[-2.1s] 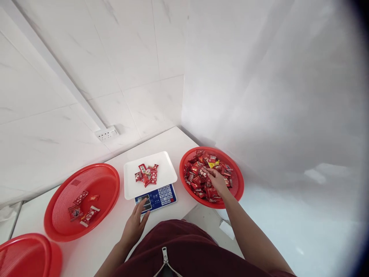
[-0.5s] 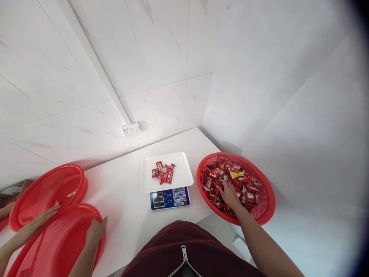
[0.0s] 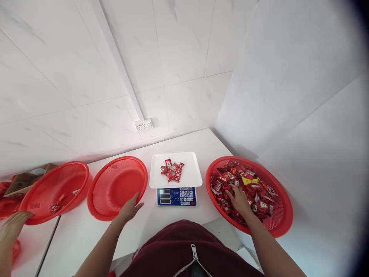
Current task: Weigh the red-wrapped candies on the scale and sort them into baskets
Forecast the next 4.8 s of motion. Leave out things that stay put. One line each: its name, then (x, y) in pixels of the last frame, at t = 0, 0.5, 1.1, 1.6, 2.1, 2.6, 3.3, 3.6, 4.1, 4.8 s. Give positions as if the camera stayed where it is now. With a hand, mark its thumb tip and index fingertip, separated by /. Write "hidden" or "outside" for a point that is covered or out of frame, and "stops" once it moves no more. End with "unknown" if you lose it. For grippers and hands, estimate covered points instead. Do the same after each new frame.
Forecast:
red and white wrapped candy: (164, 170) (165, 171) (125, 171) stops
red wrapped candy: hidden hidden (168, 175) (159, 176) (157, 172) (118, 179) stops
handful of red wrapped candies: (175, 169) (175, 169) (175, 169) (175, 169) (175, 169) (175, 169) (174, 168) (143, 169) (124, 183) (124, 183)
left hand: (142, 201)/(138, 191) (165, 176)/(169, 169) (154, 175)/(157, 168) (153, 175)/(158, 174) (155, 176)/(159, 169) (180, 180)/(178, 165) (174, 169)/(176, 166) (145, 168)/(144, 163) (139, 195)/(136, 192) (136, 195)/(135, 195)

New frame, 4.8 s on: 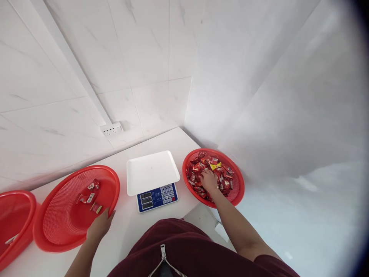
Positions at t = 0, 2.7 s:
right hand: (201, 175)/(200, 176) (216, 194)/(213, 187)

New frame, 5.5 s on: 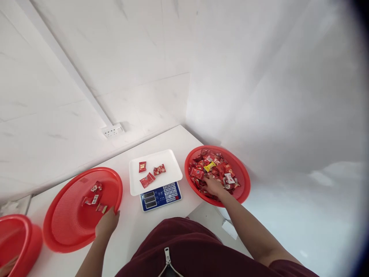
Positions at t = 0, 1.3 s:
right hand: (203, 186)/(203, 181) (158, 176)/(158, 166)

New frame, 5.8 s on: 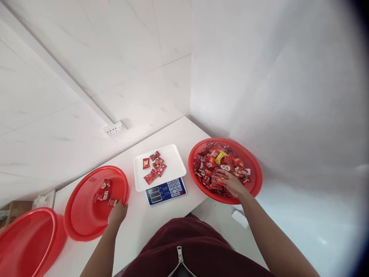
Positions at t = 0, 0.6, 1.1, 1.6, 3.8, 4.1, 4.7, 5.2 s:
red plastic basket: (24, 245) (24, 245) (24, 245) (24, 245) hidden (78, 268) (98, 250) (98, 229)
red plastic basket: hidden (95, 205) (96, 207) (92, 203) (10, 258) stops
right hand: (217, 179)/(217, 171) (209, 172)/(210, 173) (174, 175)/(175, 165) (192, 172)/(192, 170) (202, 187)/(201, 185) (207, 197)/(204, 189) (207, 196)/(205, 189) (206, 194)/(205, 189)

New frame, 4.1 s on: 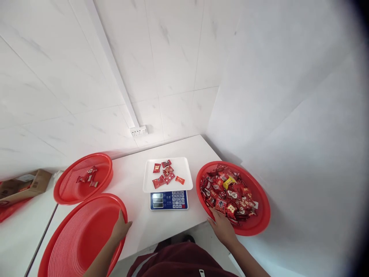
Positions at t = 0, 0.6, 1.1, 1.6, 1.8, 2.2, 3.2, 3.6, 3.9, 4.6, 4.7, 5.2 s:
red plastic basket: (85, 240) (103, 231) (110, 212) (107, 213) stops
orange-red wrapped candy: (180, 180) (180, 180) (180, 180) (180, 180) (180, 180) (180, 180) (145, 182) (85, 205) stops
pair of red wrapped candies: (159, 182) (159, 182) (159, 182) (158, 182) (156, 179) (122, 197) (117, 203) stops
red patterned candy: (169, 177) (169, 177) (169, 177) (169, 177) (169, 177) (169, 177) (165, 179) (163, 180) (160, 181) (96, 206) stops
left hand: (130, 221)/(122, 209) (135, 240)/(134, 217) (147, 204)/(145, 192) (160, 183)/(163, 177) (156, 183)/(160, 178) (127, 200)/(131, 194) (142, 213)/(143, 204) (143, 227)/(144, 209) (143, 226)/(144, 209) (138, 229)/(142, 211) stops
right hand: (209, 216)/(208, 208) (210, 215)/(209, 208) (209, 213)/(209, 208) (209, 212)/(209, 209) (210, 213)/(210, 209) (206, 214)/(209, 206) (157, 185)/(157, 177) (171, 182)/(166, 177) (164, 182)/(164, 181) (154, 173)/(158, 165) (153, 175)/(156, 169) (162, 174)/(161, 169)

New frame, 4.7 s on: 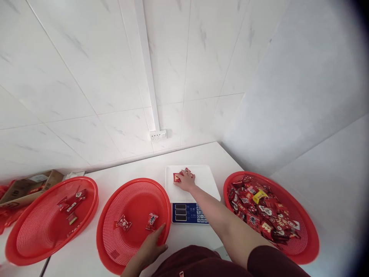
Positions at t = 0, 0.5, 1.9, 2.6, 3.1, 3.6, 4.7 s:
handful of red wrapped candies: (182, 175) (188, 179) (124, 203) stops
red wrapped candy: hidden hidden (252, 210) (196, 175) (186, 183) stops
left hand: (165, 247)/(165, 224) (165, 247)/(164, 224) (153, 219)/(151, 209) (152, 220)/(151, 211) (152, 219)/(151, 210) stops
right hand: (174, 183)/(176, 175) (185, 182)/(182, 176) (251, 210)/(251, 204) (201, 175)/(202, 171) (231, 197)/(234, 187) unknown

